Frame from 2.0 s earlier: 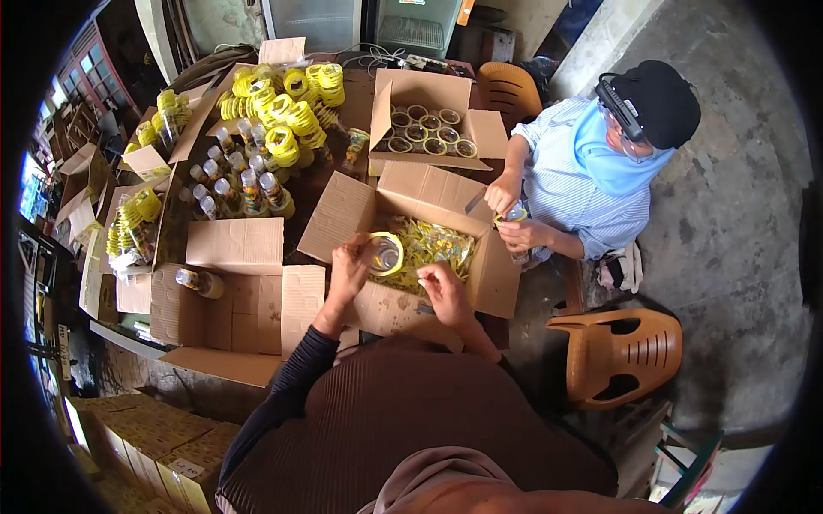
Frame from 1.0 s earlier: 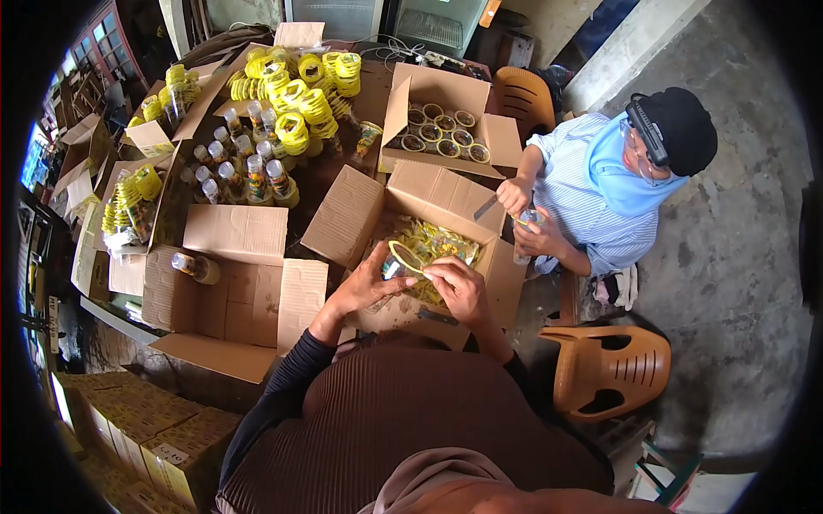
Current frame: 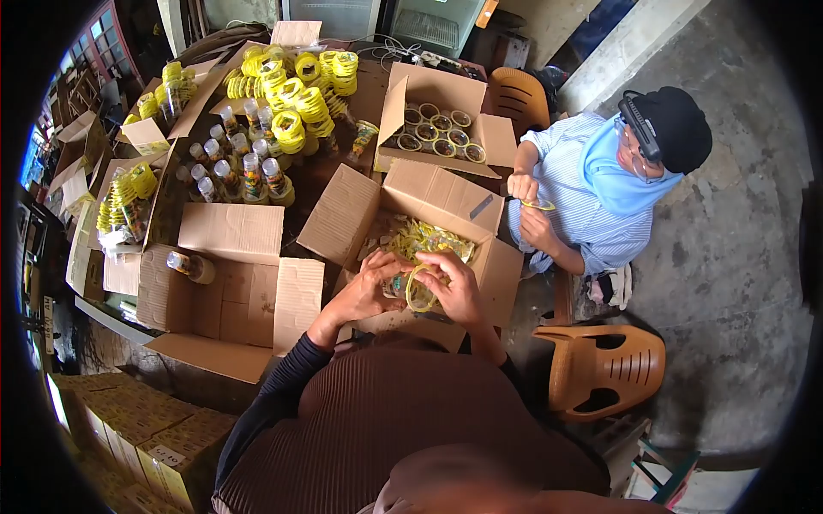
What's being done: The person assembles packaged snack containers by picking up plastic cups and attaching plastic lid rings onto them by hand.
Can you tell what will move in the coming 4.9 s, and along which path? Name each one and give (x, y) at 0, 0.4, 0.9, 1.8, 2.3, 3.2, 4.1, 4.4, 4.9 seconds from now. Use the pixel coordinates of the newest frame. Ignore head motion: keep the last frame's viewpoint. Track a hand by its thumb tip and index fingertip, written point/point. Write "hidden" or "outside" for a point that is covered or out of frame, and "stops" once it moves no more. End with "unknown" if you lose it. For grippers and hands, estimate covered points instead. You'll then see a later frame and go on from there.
clear plastic cup with yellow rim: (411, 288) (416, 265) (424, 264) (405, 260) (402, 256) (404, 269) (397, 266) stops
small metal knife blade: (435, 317) (435, 317) (430, 310) (424, 301) (442, 269) (433, 277) (425, 274) (432, 269) (435, 270)
left hand: (400, 304)/(411, 267) (400, 279)/(400, 249) (415, 284)/(418, 270) (404, 276)/(408, 266) (403, 278)/(413, 265) (411, 287)/(417, 277) (402, 276)/(407, 267) stops
right hand: (423, 266)/(423, 254) (431, 257)/(438, 252) (438, 258)/(445, 252) (433, 307)/(439, 298) (439, 272)/(445, 265) (434, 276)/(438, 271) (425, 275)/(427, 271) (433, 269)/(438, 266) (437, 273)/(441, 270)

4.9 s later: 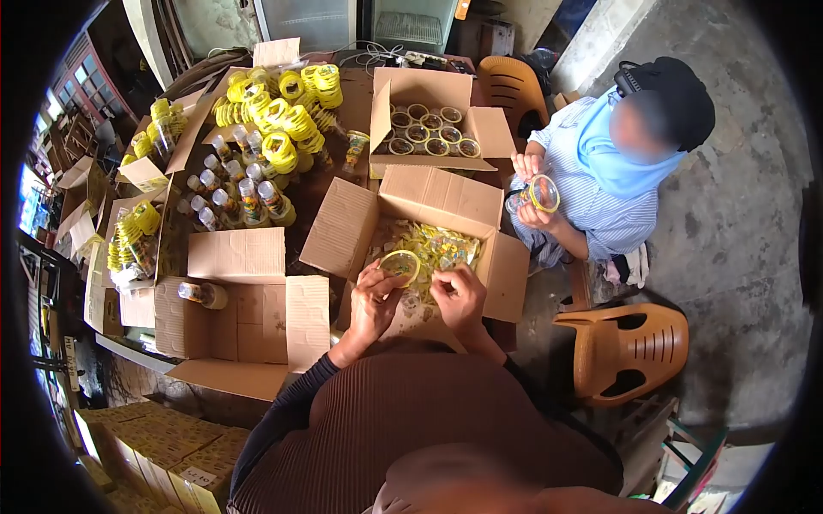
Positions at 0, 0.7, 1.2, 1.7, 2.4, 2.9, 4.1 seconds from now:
small metal knife blade: (431, 276) (421, 277) stops
right hand: (435, 277)/(439, 274) (425, 276)/(428, 274) (423, 273)/(428, 270) (423, 277)/(430, 277) (420, 277)/(422, 271) (426, 270)/(428, 266) (423, 278)/(426, 272)

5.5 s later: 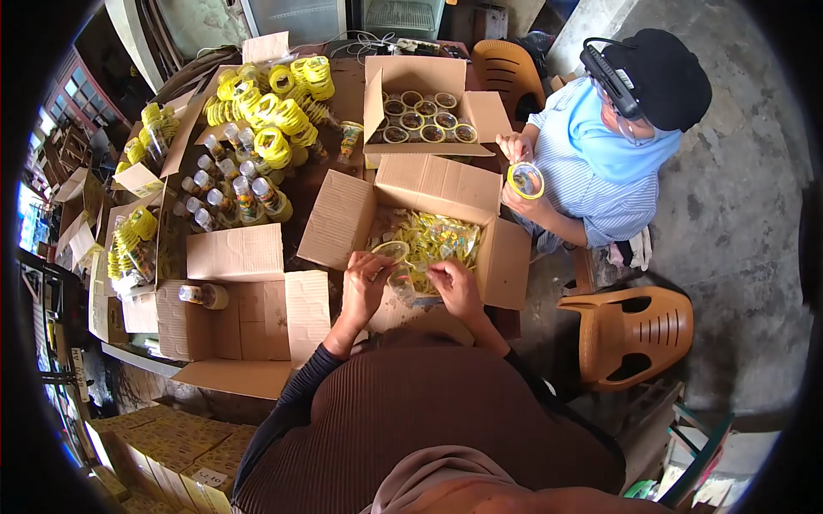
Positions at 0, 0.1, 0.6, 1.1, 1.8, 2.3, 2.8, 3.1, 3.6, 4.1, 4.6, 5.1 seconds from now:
clear plastic cup with yellow rim: (391, 258) (396, 258) (402, 265) (413, 270) (397, 288) (406, 286) (398, 283) (393, 292) (393, 297) (383, 297) (379, 292) (388, 289)
small metal knife blade: (427, 301) (427, 301) (427, 301) (427, 301) (427, 300) (425, 288) (457, 252) (450, 262) (441, 276) (428, 281) (431, 298) (433, 300)
left hand: (393, 264)/(390, 258) (399, 268)/(396, 261) (395, 276)/(398, 269) (410, 287)/(402, 254) (395, 300)/(391, 270) (404, 301)/(404, 270) (400, 297)/(397, 266) (395, 305)/(389, 273) (404, 309)/(381, 285) (401, 309)/(395, 279) (393, 298)/(393, 275) (417, 289)/(394, 266)
right hand: (426, 273)/(431, 269) (420, 268)/(425, 263) (450, 253)/(453, 248) (424, 271)/(425, 268) (431, 304)/(431, 285) (436, 294)/(427, 284) (456, 262)/(453, 260) (446, 273)/(444, 274) (444, 273)/(443, 271) (437, 281)/(436, 276) (437, 299)/(443, 292) (441, 302)/(448, 298)

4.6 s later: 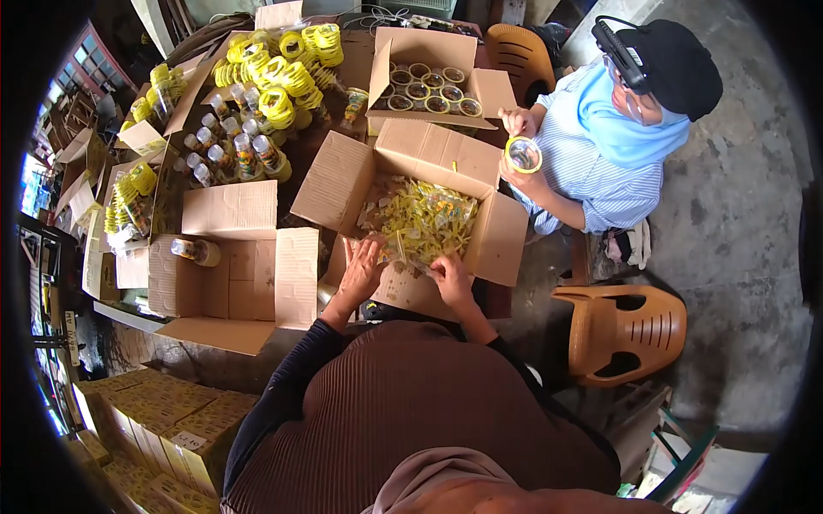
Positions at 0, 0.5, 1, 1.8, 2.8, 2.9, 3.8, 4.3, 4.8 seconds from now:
small metal knife blade: (422, 266) (424, 267) (439, 258) (439, 263) (396, 265) stops
left hand: (383, 262)/(385, 238) (408, 254)/(386, 228) (401, 250)/(393, 230) (376, 257)/(376, 244) (375, 270)/(378, 255) (377, 270)/(379, 255) (376, 271)/(378, 257) (376, 263)/(372, 250) (373, 274)/(373, 248)
right hand: (428, 268)/(434, 260) (431, 270)/(439, 267) (439, 268)/(441, 263) (436, 260)/(439, 257) (405, 272)/(406, 268) stops

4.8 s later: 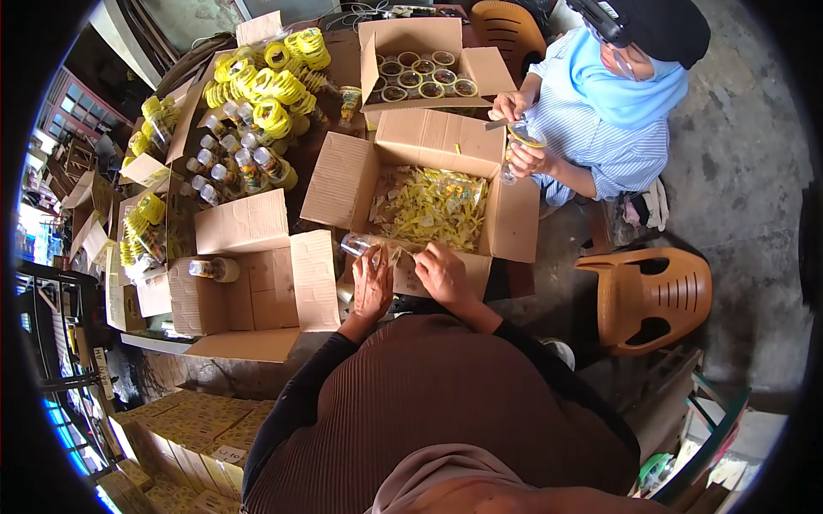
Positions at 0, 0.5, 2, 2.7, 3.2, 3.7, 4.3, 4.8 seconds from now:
clear plastic cup with yellow rim: (368, 249) (370, 249) (383, 250) (400, 246) (402, 234) (399, 236) (392, 236) (406, 247)
small metal knife blade: (408, 252) (405, 253) (406, 251) (419, 236) (433, 243) (438, 242) (430, 244) (441, 241)
left hand: (390, 267)/(386, 242) (389, 268)/(387, 244) (372, 247)/(372, 231) (395, 247)/(398, 233) (410, 251)/(411, 233) (413, 251)/(415, 233) (404, 250)/(405, 232) (393, 244)/(390, 237)
right hand: (419, 260)/(420, 257) (416, 264)/(420, 261) (418, 255)/(419, 252) (441, 241)/(440, 236) (449, 248)/(447, 244) (454, 244)/(454, 239) (445, 245)/(448, 244) (450, 235)/(451, 231)

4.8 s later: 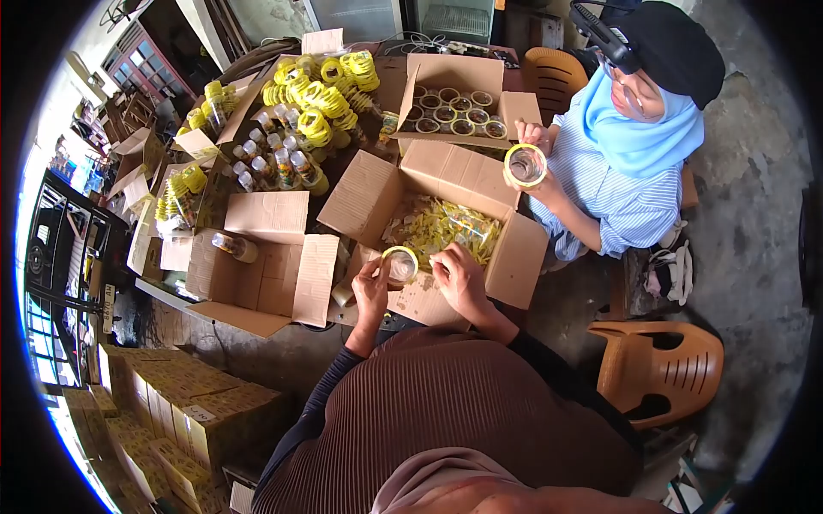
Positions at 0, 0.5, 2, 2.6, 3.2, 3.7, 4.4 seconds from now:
clear plastic cup with yellow rim: (399, 266) (407, 264) (409, 268) (412, 265) (391, 231) (397, 237) (401, 266)
left hand: (387, 260)/(387, 253) (399, 257)/(396, 249) (404, 259)/(395, 255) (397, 255)/(391, 254) (394, 262)/(393, 267) (400, 269)/(400, 269) (390, 257)/(385, 255)
right hand: (436, 261)/(437, 257) (432, 268)/(434, 264) (434, 267)/(437, 264) (438, 266)/(440, 262) (436, 275)/(441, 273) (435, 276)/(441, 275) (438, 274)/(442, 266)

